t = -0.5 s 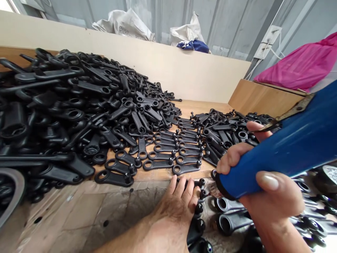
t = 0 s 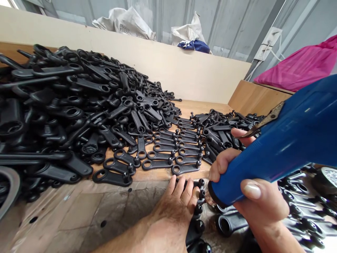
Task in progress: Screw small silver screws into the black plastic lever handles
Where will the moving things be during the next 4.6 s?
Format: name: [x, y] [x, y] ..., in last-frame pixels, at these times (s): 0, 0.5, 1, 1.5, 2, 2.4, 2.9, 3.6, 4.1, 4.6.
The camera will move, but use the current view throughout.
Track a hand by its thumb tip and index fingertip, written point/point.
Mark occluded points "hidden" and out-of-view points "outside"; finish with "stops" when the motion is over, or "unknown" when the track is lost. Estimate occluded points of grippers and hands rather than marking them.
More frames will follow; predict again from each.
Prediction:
blue electric screwdriver: [287, 141] [279, 146] [270, 157] [294, 169] [286, 169] [282, 165] [278, 175] [292, 172] [282, 184] [294, 170]
left hand: [192, 199]/[197, 189] [196, 206]/[197, 189] [196, 203]/[199, 189] [198, 205]/[199, 188] [200, 206]/[199, 187] [198, 205]/[199, 188] outside/[210, 196] outside/[204, 192] outside/[204, 194] outside/[203, 195]
right hand: [244, 182]/[238, 131] [222, 193]/[214, 160] [219, 207]/[216, 188] [285, 228]/[261, 154] [275, 229]/[238, 140] [239, 221]/[222, 167] [224, 241]/[216, 199] [276, 185]/[234, 148] [243, 171]/[227, 202] [270, 221]/[230, 150]

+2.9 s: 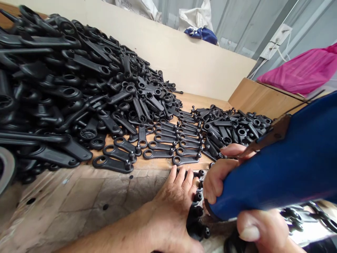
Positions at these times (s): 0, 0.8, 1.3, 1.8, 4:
blue electric screwdriver: [292, 165] [306, 163] [299, 173] [313, 160] outside
left hand: outside/[208, 186] outside/[202, 183] stops
right hand: [237, 222]/[225, 187] [288, 175]/[246, 140] [256, 161]/[240, 189] [287, 205]/[243, 141] outside

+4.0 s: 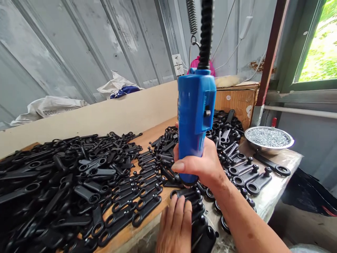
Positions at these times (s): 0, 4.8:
blue electric screwdriver: [194, 123] [199, 135]
right hand: [170, 166]/[182, 150] [174, 178]/[181, 166]

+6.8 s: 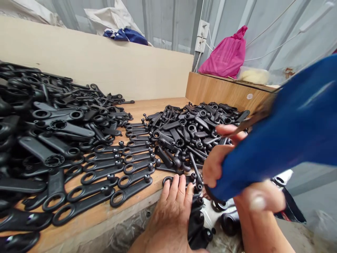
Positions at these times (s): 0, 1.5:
blue electric screwdriver: [284, 130] [279, 139]
right hand: [255, 210]/[218, 140] [231, 241]/[192, 158]

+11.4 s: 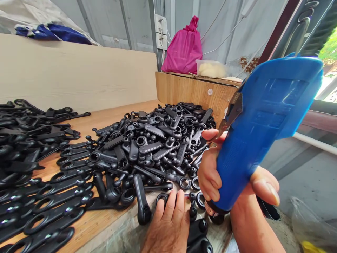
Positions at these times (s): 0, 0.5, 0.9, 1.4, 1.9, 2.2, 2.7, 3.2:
blue electric screwdriver: [258, 126] [267, 125] [253, 140] hidden hidden hidden hidden hidden
left hand: [179, 224]/[188, 205] [182, 225]/[189, 202] [199, 246]/[192, 202] outside/[188, 201] outside/[189, 202] outside/[190, 201] outside/[190, 202] outside/[191, 203]

